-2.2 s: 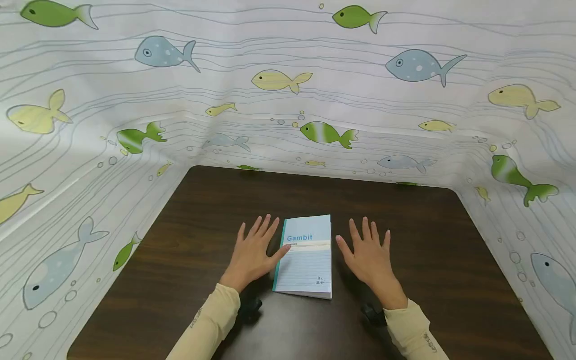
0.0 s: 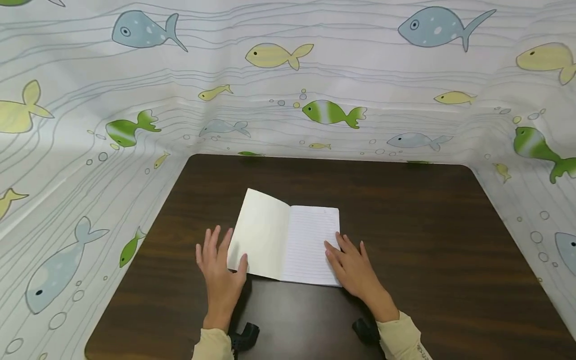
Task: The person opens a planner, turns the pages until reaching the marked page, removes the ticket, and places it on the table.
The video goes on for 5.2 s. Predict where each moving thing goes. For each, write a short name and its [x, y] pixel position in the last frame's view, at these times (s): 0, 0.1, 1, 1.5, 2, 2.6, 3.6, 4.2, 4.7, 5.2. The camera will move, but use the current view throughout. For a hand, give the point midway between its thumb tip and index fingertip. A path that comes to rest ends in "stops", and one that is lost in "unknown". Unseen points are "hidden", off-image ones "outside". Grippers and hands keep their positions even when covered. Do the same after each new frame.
left hand: [237, 245] [249, 250] [293, 263] [284, 262] [278, 262] [263, 260] [298, 266] [290, 262] [279, 265] [240, 248]
right hand: [322, 251] [322, 251] [297, 256] [308, 267] [315, 265] [319, 266] [315, 253] [300, 251] [312, 247] [321, 247]

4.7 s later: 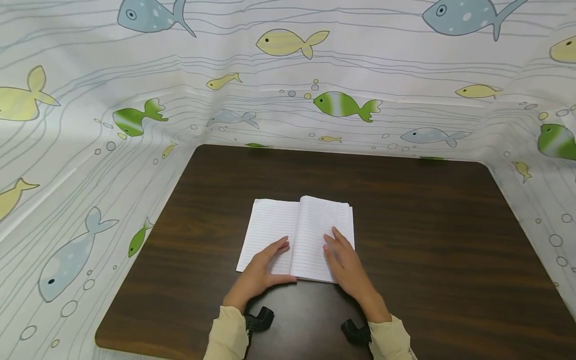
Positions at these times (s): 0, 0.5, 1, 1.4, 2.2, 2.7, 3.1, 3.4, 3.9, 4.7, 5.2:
left hand: [286, 261] [247, 242] [315, 250] [312, 251] [307, 257] [284, 259] [247, 246] [305, 247] [316, 249] [311, 250] [255, 244]
right hand: [321, 244] [330, 244] [338, 239] [331, 241] [323, 243] [329, 239] [335, 243] [348, 225] [347, 215] [343, 217] [339, 223]

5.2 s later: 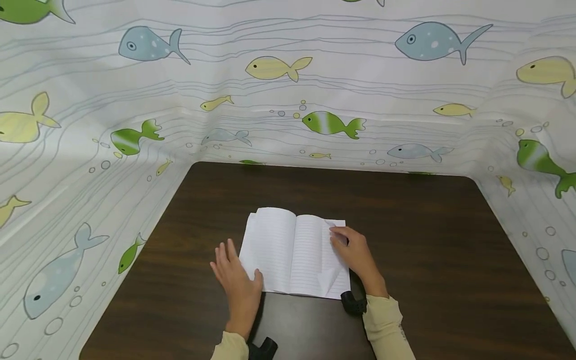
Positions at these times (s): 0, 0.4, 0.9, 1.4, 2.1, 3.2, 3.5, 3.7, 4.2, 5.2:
left hand: [243, 257] [302, 266] [308, 279] [309, 277] [301, 268] [310, 277] [307, 278] [303, 277] [299, 279] [291, 281]
right hand: [327, 236] [335, 232] [335, 237] [336, 233] [333, 222] [333, 226] [338, 227] [337, 230] [339, 228] [332, 227]

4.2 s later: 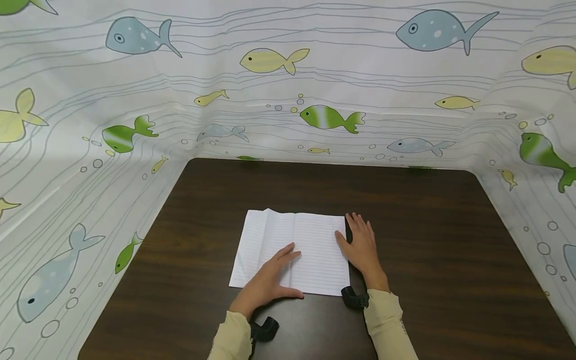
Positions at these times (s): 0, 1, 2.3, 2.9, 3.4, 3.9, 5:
yellow paper ticket: hidden hidden hidden hidden [307, 254] [306, 253] [343, 252]
left hand: [298, 277] [289, 280] [283, 274] [288, 277] [245, 262] [235, 257] [231, 255]
right hand: [338, 225] [331, 224] [337, 221] [328, 220] [292, 236] [309, 229] [360, 223]

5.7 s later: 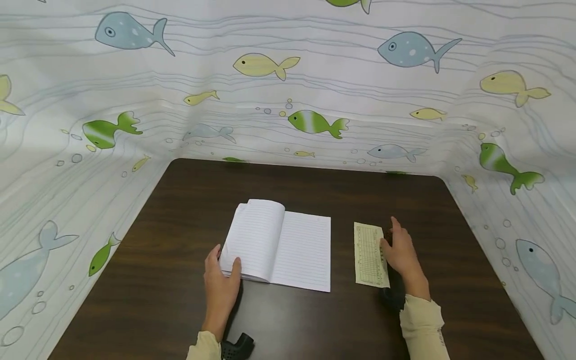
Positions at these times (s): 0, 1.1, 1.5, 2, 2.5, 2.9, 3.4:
light blue Gambit notebook: [278, 247] [284, 247] [286, 248] [282, 247] [288, 245] [310, 250] [305, 243]
yellow paper ticket: [371, 255] [400, 251] stops
left hand: [220, 255] [251, 268] [246, 244] [279, 281] [243, 243] [304, 277] [298, 269]
right hand: [380, 230] [308, 270] [311, 264] [315, 261] [312, 267] [327, 250] [305, 264]

